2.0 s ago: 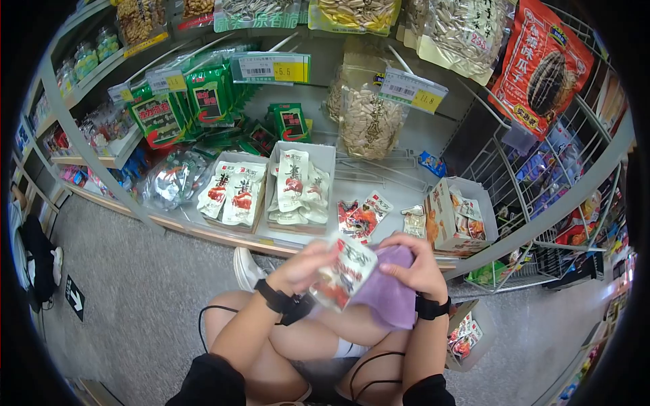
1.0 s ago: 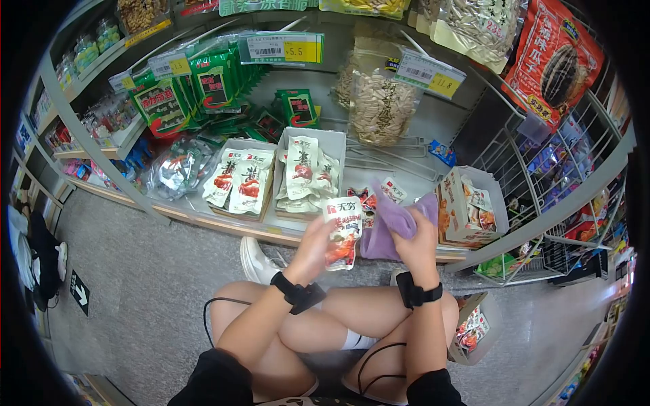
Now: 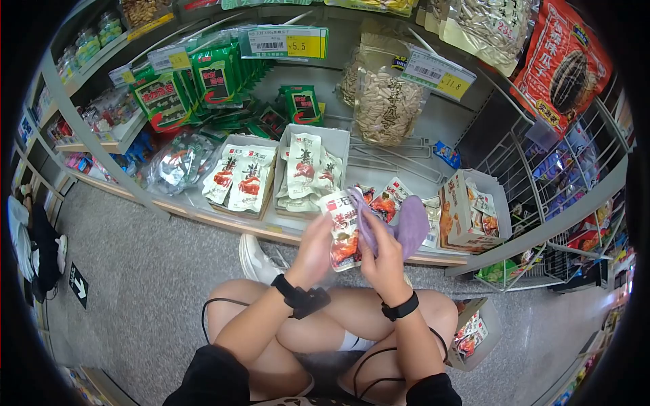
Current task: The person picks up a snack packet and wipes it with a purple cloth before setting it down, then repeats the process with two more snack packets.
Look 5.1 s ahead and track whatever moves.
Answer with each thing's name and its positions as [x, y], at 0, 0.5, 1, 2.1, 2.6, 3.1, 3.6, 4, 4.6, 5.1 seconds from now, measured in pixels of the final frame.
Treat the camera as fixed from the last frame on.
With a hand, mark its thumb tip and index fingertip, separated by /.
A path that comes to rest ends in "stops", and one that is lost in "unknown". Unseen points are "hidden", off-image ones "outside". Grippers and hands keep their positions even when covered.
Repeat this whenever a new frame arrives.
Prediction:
white and red snack packet: [342, 230] [321, 215] [331, 216] [322, 211] [345, 216] [356, 213] [354, 211] [352, 209] [346, 213] [360, 224]
purple cloth: [396, 224] [389, 233] [395, 232] [391, 235] [400, 243] stops
left hand: [329, 214]/[345, 207] [301, 204]/[319, 197] [331, 218]/[338, 209] [315, 205]/[329, 192] [346, 222]/[352, 219] [341, 218]/[346, 215] [343, 221]/[346, 215] [351, 225]/[349, 216] [335, 218]/[337, 219] [344, 227]/[348, 231]
right hand: [365, 243]/[362, 219] [359, 260]/[347, 244] [358, 256]/[351, 239] [355, 256]/[354, 246] [373, 232]/[365, 223] [380, 233]/[372, 227] [375, 230]/[358, 231] [372, 230]/[357, 236] [375, 232]/[368, 231] [365, 241]/[362, 240]

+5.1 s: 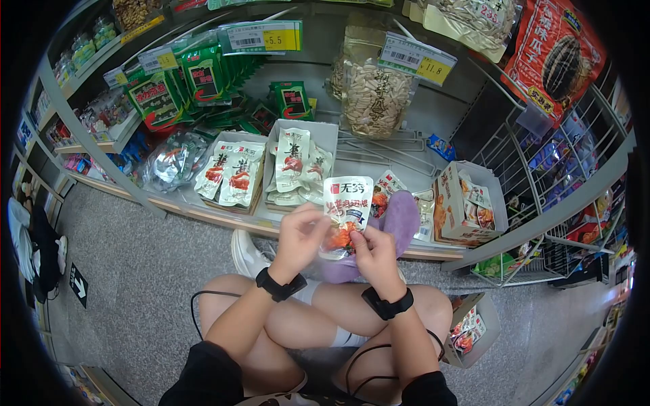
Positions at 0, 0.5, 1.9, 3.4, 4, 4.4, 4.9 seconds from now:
white and red snack packet: [345, 216] [346, 219] [341, 220] [319, 191] [320, 190] [324, 194] [333, 205]
purple cloth: [389, 231] [388, 229] [386, 230] [400, 261] [400, 253] [409, 241] [405, 234]
left hand: [329, 219]/[333, 223] [328, 221]/[331, 222] [326, 220]/[331, 212] [299, 195]/[303, 195] [301, 196]/[303, 195] [304, 199]/[307, 198] [320, 210]/[320, 211]
right hand: [351, 233]/[349, 232] [353, 240]/[353, 241] [346, 243]/[348, 242] [412, 285]/[424, 290] [455, 236]/[462, 231] [456, 200]/[451, 208] [445, 208]/[439, 208]

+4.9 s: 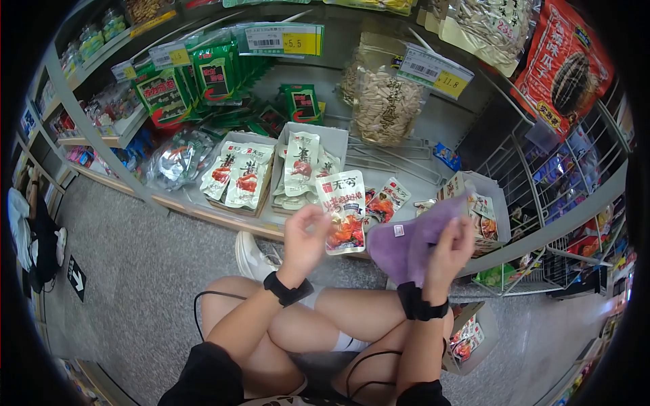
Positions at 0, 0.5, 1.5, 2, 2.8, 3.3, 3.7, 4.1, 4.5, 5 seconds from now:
white and red snack packet: [342, 212] [361, 226] [338, 207] [347, 203] [335, 210] [345, 215] [359, 222] [365, 244] [357, 249] [354, 230]
purple cloth: [413, 244] [388, 240] [386, 246] [387, 245] [389, 247] [387, 246] [392, 244] [388, 243] stops
left hand: [329, 216]/[329, 217] [349, 237]/[346, 234] [322, 213]/[325, 211] [340, 223]/[338, 211] [330, 215]/[350, 217] [331, 217]/[354, 215] [342, 226]/[361, 230] [353, 236]/[366, 261] [348, 234]/[365, 256] [328, 217]/[363, 234]
right hand: [453, 219]/[447, 218] [386, 227]/[390, 218] [363, 244]/[367, 234] [374, 244]/[373, 232] [351, 256]/[351, 245] [368, 239]/[372, 232] [356, 250]/[359, 242] [391, 231]/[398, 223] [376, 237]/[380, 230] [386, 233]/[388, 223]

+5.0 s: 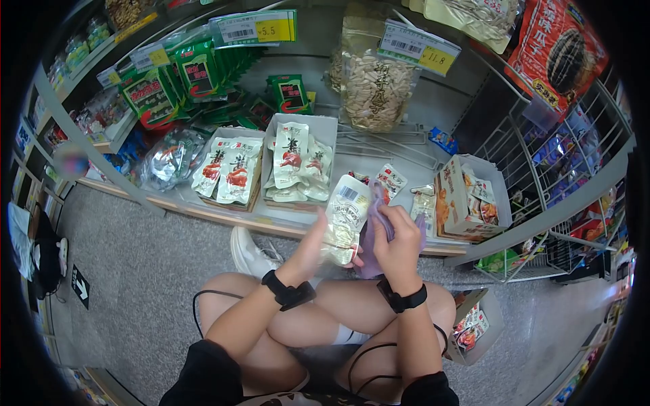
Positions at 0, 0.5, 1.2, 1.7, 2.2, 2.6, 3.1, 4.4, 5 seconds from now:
left hand: [317, 207]/[356, 223] [317, 205]/[353, 222] [322, 208]/[354, 223] [322, 207]/[354, 221] [325, 210]/[352, 222] [328, 212]/[351, 223] [332, 214]/[351, 220] stops
right hand: [379, 222]/[380, 211] [372, 226]/[374, 215] [369, 227]/[371, 216] [370, 228]/[371, 216] [369, 228]/[372, 218] [368, 229]/[371, 218] stops

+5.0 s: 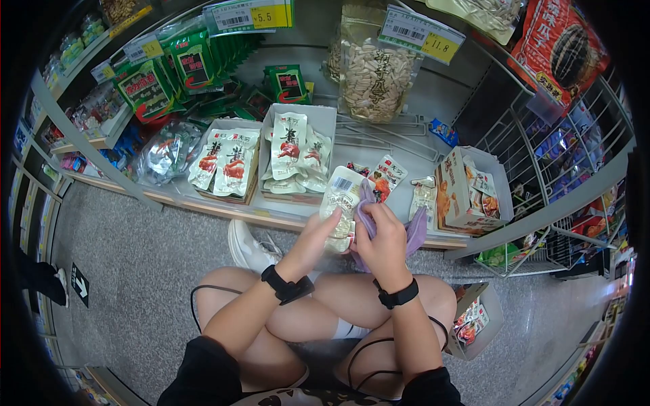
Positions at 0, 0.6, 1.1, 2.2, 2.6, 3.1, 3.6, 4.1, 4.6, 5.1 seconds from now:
white and red snack packet: [340, 209] [340, 208] [340, 209] [351, 223] [355, 227] [352, 226] [353, 226] [360, 231] [353, 217] [358, 218]
purple cloth: [377, 224] [377, 225] [377, 225] [379, 223] [384, 225] [381, 222] [380, 222] [390, 221] [397, 224] [393, 220]
left hand: [336, 206]/[352, 213] [337, 207]/[351, 214] [337, 207]/[351, 214] [347, 215]/[360, 240] [355, 226]/[364, 238] [360, 255]/[364, 234] [360, 257]/[365, 234] [361, 264]/[369, 240] [362, 246]/[362, 223] [363, 250]/[366, 228]
right hand: [363, 221]/[367, 212] [363, 222]/[367, 213] [362, 222]/[365, 211] [362, 220]/[362, 217] [389, 204]/[390, 201] [383, 203]/[383, 201] [383, 204]/[383, 202] [393, 206]/[393, 203] [418, 200]/[414, 198] [405, 200]/[405, 197]

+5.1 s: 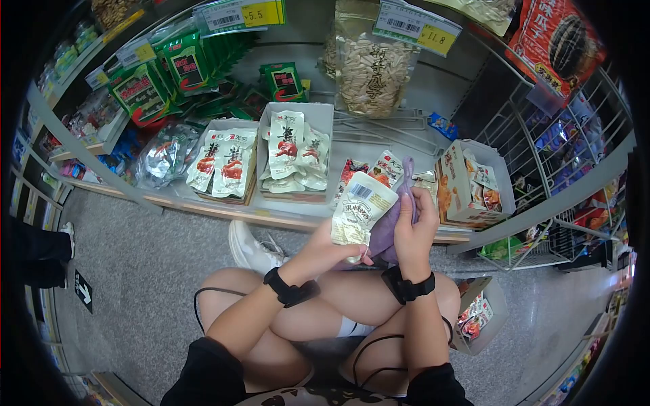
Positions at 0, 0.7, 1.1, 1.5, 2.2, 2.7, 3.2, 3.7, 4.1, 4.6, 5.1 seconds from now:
white and red snack packet: [359, 215] [351, 214] [356, 217] [355, 219] [342, 205] [335, 206] [322, 197] [340, 205] [345, 208] stops
purple cloth: [394, 216] [384, 219] [391, 214] [389, 211] [363, 234] [349, 229] [368, 232] [348, 234] [361, 227] [364, 224] [352, 220]
left hand: [364, 248]/[367, 226] [360, 244]/[361, 219] [362, 249]/[364, 225] [359, 258]/[367, 233] [334, 210]/[349, 212] [326, 205]/[352, 199] [305, 190]/[342, 188] [326, 204]/[349, 196] [330, 206]/[353, 199] [336, 210]/[359, 202] [332, 212]/[359, 202]
right hand: [405, 195]/[405, 193] [388, 209]/[390, 206] [403, 196]/[402, 195] [396, 196]/[396, 194] [368, 221]/[369, 218] [354, 227]/[353, 222] [383, 207]/[374, 208] [349, 226]/[352, 220] [360, 216]/[364, 213] [358, 220]/[363, 215] [348, 230]/[351, 225]

